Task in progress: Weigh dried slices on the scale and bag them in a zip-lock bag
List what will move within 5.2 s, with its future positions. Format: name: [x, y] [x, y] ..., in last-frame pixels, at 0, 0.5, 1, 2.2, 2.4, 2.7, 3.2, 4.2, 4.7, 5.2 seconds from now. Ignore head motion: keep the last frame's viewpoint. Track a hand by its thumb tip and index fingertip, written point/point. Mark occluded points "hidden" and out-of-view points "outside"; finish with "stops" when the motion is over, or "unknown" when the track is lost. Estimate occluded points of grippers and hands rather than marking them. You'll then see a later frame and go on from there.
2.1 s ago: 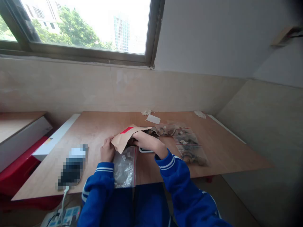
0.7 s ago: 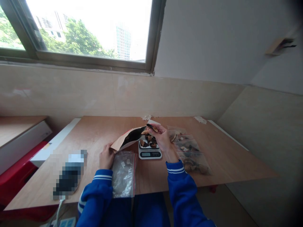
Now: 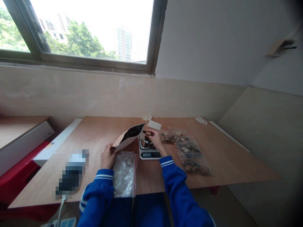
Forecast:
brown paper pouch: [128, 137] [128, 137] [129, 136] [128, 135] [128, 135] [128, 137] [128, 137] [123, 132] stops
small dried slice: [147, 133] [151, 129] [159, 131] [161, 130] [155, 124] hidden hidden hidden hidden [155, 134]
right hand: [145, 134]/[145, 131] [149, 131]/[149, 129] [154, 131]/[155, 131] [159, 128]/[156, 130] [156, 123]/[152, 124] [138, 130]/[134, 133] [136, 133]/[132, 135] [155, 137]/[152, 138] [147, 140]/[144, 139] [154, 133]/[149, 130]

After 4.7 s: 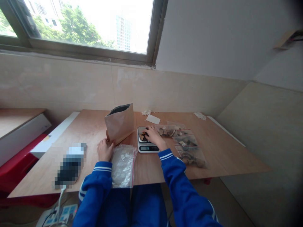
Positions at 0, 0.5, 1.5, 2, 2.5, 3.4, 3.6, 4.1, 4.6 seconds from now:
clear zip-lock bag with red seal: [124, 166] [124, 166] [124, 166] [124, 161] [124, 158] [133, 142] [132, 144] [134, 146] [136, 147]
small dried slice: hidden [153, 128] [166, 146] stops
left hand: [113, 141]/[109, 140] [113, 141]/[109, 139] [105, 146]/[104, 143] [134, 163]/[129, 166] [129, 152]/[129, 154] [129, 134]/[127, 141] [129, 134]/[126, 141] [128, 137]/[128, 145] [132, 137]/[132, 144]
right hand: [146, 134]/[142, 133] [153, 127]/[148, 124] [166, 146]/[161, 143] [165, 146]/[162, 143] [167, 145]/[164, 142] [157, 138]/[155, 133] [152, 139]/[152, 133] [152, 139]/[150, 135] [140, 136]/[140, 129]

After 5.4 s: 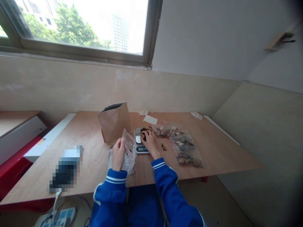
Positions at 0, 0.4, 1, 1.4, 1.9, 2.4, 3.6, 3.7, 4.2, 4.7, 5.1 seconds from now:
clear zip-lock bag with red seal: [129, 148] [129, 149] [132, 153] [130, 152] [131, 150] [130, 149] [132, 149] [132, 149] [131, 151] [132, 145] [137, 150]
bunch of dried slices: [145, 134] [146, 134] [136, 140] [136, 147] [131, 153] [130, 149] [132, 151] [132, 150] [131, 149] [133, 146] [139, 153]
left hand: [124, 138]/[124, 146] [124, 139]/[124, 147] [128, 140]/[131, 143] [126, 140]/[126, 148] [126, 140]/[129, 144] [123, 140]/[126, 145] [126, 140]/[129, 145] [126, 140]/[129, 144] [125, 140]/[128, 143] [125, 141]/[126, 147] [124, 142]/[125, 140]
right hand: [142, 137]/[142, 133] [145, 136]/[143, 131] [130, 139]/[133, 138] [132, 152]/[135, 153] [131, 138]/[129, 138] [141, 131]/[142, 125] [139, 132]/[137, 131] [136, 135]/[131, 132] [127, 135]/[124, 128] [132, 153]/[138, 137] [145, 144]/[142, 143]

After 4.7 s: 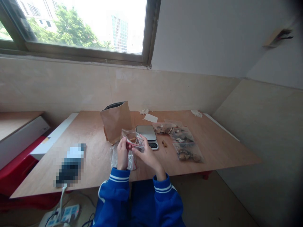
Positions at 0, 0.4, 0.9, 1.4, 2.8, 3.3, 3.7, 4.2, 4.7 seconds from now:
clear zip-lock bag with red seal: [134, 142] [138, 146] [141, 146] [140, 148] [142, 153] [143, 151] [144, 152] [143, 151] [143, 155]
bunch of dried slices: [134, 143] [140, 149] [142, 148] [141, 151] [143, 155] [145, 154] [145, 155] [144, 153] [144, 156]
left hand: [126, 137]/[128, 143] [126, 138]/[126, 137] [135, 141]/[137, 138] [130, 142]/[132, 143] [129, 143]/[131, 144] [130, 142]/[130, 143] [130, 143]/[130, 143] [131, 144]/[131, 144] [133, 147]/[133, 147]
right hand: [133, 149]/[139, 134] [146, 140]/[143, 139] [149, 139]/[144, 136] [152, 141]/[148, 141] [155, 144]/[153, 145] [158, 143]/[155, 142] [157, 143]/[155, 143] [154, 143]/[153, 143] [154, 146]/[152, 146]

